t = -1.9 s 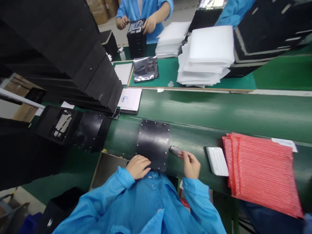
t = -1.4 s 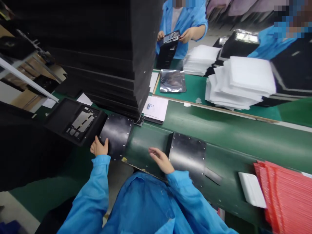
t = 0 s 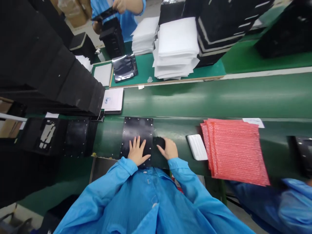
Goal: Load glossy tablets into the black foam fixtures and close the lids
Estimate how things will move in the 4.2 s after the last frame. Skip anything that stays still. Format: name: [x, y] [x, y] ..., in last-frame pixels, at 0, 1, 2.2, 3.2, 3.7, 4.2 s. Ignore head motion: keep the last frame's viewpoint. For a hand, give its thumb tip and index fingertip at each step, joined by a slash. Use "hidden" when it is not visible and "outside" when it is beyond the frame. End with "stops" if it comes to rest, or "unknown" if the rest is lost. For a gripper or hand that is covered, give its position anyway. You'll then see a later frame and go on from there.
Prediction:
black fixture lid with silver studs: [137, 140] [120, 139] hidden [109, 140] [109, 140] [107, 138]
glossy black tablet: hidden [134, 141] [65, 142] [26, 133] [35, 133] hidden
left hand: [148, 155]/[145, 141] [118, 149]/[118, 135] [59, 145]/[60, 143] [18, 135]/[17, 133] [39, 137]/[38, 136] [97, 136]/[101, 128]
right hand: [158, 144]/[160, 138] [146, 141]/[142, 141] unknown

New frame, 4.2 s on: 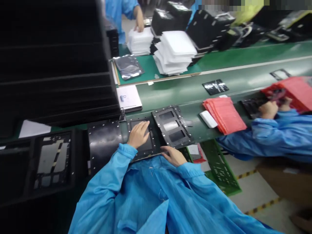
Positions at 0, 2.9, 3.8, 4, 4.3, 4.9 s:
black slotted fixture base: [171, 128] [171, 128] [175, 130] [175, 130] [176, 129] [178, 128]
glossy black tablet: [215, 86] [184, 126] [177, 128] stops
right hand: [164, 153]/[161, 148] [197, 137]/[195, 143] [185, 130]/[180, 122] [179, 110]/[173, 107] [178, 109]/[174, 109] [174, 115]/[168, 114]

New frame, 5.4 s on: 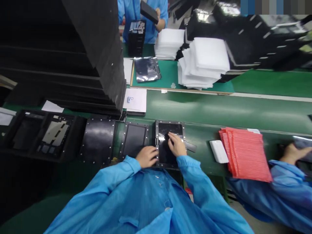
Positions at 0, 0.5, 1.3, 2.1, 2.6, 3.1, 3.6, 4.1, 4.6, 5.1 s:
black fixture lid with silver studs: [135, 142] [142, 144] [182, 148] [178, 152] [175, 145] [175, 145] [175, 145] hidden hidden hidden
black fixture lid with silver studs: [98, 141] [98, 141] [98, 141] [98, 141] [98, 141] [106, 149] [159, 149] [172, 148] [175, 148] [184, 149]
black slotted fixture base: [170, 144] [170, 144] hidden [173, 153] [172, 149] [172, 149] hidden hidden hidden hidden
black slotted fixture base: hidden hidden hidden hidden hidden [109, 151] [159, 150] [168, 150] hidden hidden
flat dark pry tool: [190, 147] [190, 147] [190, 147] [190, 147] [190, 147] [190, 147] [190, 147] [186, 144] [183, 150] [185, 148]
left hand: [153, 158]/[155, 152] [136, 143]/[129, 138] [185, 177]/[182, 167] [157, 169]/[156, 167] [120, 149]/[120, 147] [97, 155]/[91, 151] [144, 141]/[140, 135] [159, 136]/[155, 133] [161, 136]/[155, 134] [177, 148]/[164, 136]
right hand: [169, 140]/[165, 136] [166, 158]/[168, 167] [189, 148]/[179, 148] [186, 123]/[178, 125] [179, 127]/[178, 124] [118, 147]/[120, 145] [171, 153]/[171, 151] [187, 147]/[190, 140] [193, 151]/[188, 148] [191, 151]/[187, 147]

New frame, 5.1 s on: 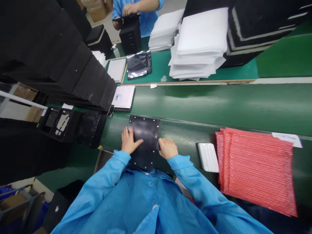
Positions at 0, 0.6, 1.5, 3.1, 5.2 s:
black fixture lid with silver studs: [143, 143] [121, 136] [123, 134] stops
flat dark pry tool: [159, 144] [175, 147] stops
glossy black tablet: hidden [140, 140] [141, 138] [61, 123] hidden
left hand: [143, 142]/[135, 130] [120, 141]/[123, 133] [125, 138]/[127, 133] [51, 126]/[54, 124] [7, 144]/[6, 146]
right hand: [160, 148]/[158, 144] [155, 144]/[156, 139] [150, 141]/[157, 133] [72, 145]/[77, 141] [109, 162]/[109, 157]

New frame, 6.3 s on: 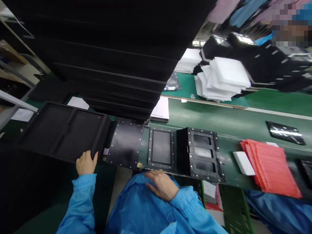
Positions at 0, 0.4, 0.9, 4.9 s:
glossy black tablet: [285, 132] [285, 132] [285, 132] [223, 159]
black two-compartment foam tray: [65, 133] [65, 134] [84, 146] hidden
left hand: [97, 151]/[91, 154] [96, 151]/[90, 154] [115, 154]/[103, 148] unknown
right hand: [147, 184]/[143, 176] [151, 185]/[146, 177] [189, 184]/[180, 175] [264, 185]/[250, 184]

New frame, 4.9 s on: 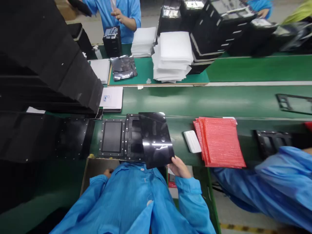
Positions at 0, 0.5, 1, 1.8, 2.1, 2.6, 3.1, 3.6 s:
glossy black tablet: [156, 139] [139, 138] [141, 135] [141, 139] [141, 138] [140, 138] [143, 136] [145, 135]
right hand: [170, 158]/[166, 158] [145, 154]/[151, 157] [152, 153]/[153, 148] [151, 117]/[150, 115] [150, 117]/[150, 116] [145, 121]/[141, 119] [141, 129]/[138, 123] [142, 166]/[137, 154]

